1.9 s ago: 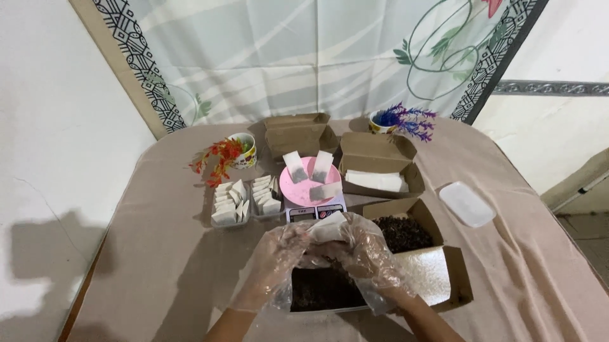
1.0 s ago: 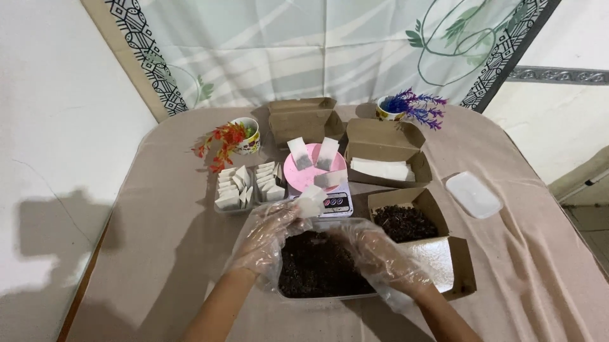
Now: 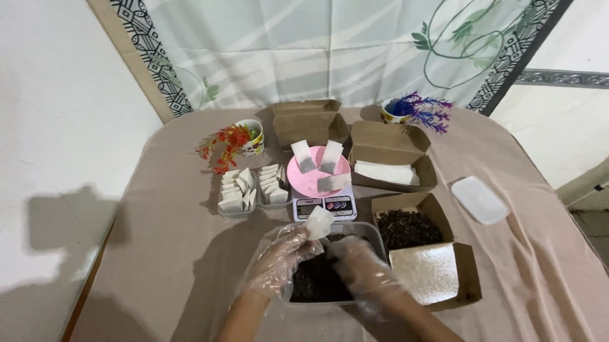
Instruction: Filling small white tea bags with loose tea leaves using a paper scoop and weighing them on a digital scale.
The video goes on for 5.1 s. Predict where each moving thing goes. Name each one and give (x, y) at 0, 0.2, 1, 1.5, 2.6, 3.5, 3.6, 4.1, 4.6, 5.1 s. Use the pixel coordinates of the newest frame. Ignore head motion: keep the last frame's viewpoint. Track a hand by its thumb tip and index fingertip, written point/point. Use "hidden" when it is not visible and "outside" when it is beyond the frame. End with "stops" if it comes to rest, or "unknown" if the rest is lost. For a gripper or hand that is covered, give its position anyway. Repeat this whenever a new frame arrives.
white tea bag: (318, 223) (316, 231) (328, 243) (321, 236) (325, 242) (328, 237) (327, 237) (329, 234) (322, 242) (320, 240)
left hand: (305, 234)/(310, 230) (304, 240)/(309, 232) (316, 246)/(303, 264) (308, 245)/(317, 242) (314, 240)/(321, 250) (318, 251)/(330, 242) (318, 250)/(333, 242) (328, 252)/(327, 257) (323, 248)/(322, 251) (316, 240)/(321, 244)
right hand: (334, 266)/(330, 260) (354, 245)/(341, 246) (343, 235)/(341, 235) (352, 267)/(345, 262) (350, 251)/(342, 233) (340, 249)/(338, 237) (334, 255)/(337, 241) (332, 249)/(340, 248) (322, 257)/(325, 241) (329, 244)/(329, 242)

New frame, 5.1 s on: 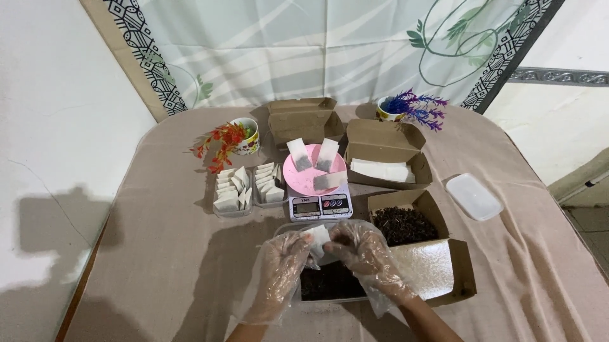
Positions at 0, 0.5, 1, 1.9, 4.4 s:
white tea bag: (317, 239) (318, 237) (326, 240) (308, 171) (308, 171)
white tea bag: (299, 155) (299, 155) (299, 155) (299, 155) (322, 222)
left hand: (313, 240)/(319, 244) (330, 249)/(324, 251) (323, 257)/(321, 264) (307, 248)/(307, 249) (321, 230)/(319, 221)
right hand: (326, 244)/(326, 242) (325, 238)/(329, 234) (325, 240)/(328, 229) (303, 137)/(299, 134) (345, 229)/(336, 232)

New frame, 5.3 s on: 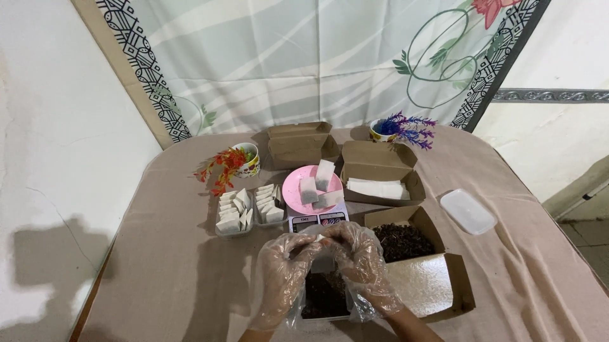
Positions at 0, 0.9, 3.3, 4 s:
white tea bag: (319, 239) (314, 246) (277, 191) hidden
left hand: (321, 244)/(316, 238) (317, 249)/(318, 238) (249, 234)/(256, 227) (270, 238)/(267, 236)
right hand: (326, 241)/(323, 237) (325, 244)/(323, 240) (285, 196)/(282, 194) (285, 204)/(284, 207)

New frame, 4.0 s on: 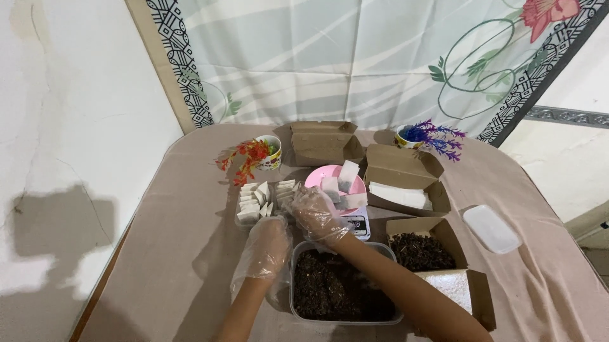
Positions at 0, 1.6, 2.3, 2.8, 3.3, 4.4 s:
white tea bag: (330, 189) (337, 216) (346, 231) (351, 242) (350, 247) (345, 246)
left hand: (284, 236)/(281, 234) (328, 229)/(333, 237) (350, 240)/(349, 236) (336, 245)/(352, 238) (350, 249)/(350, 242) (338, 268)/(314, 234)
right hand: (304, 204)/(303, 207) (336, 233)/(349, 227) (353, 236)/(354, 235) (348, 243)/(349, 234) (351, 244)/(350, 242) (347, 249)/(352, 258)

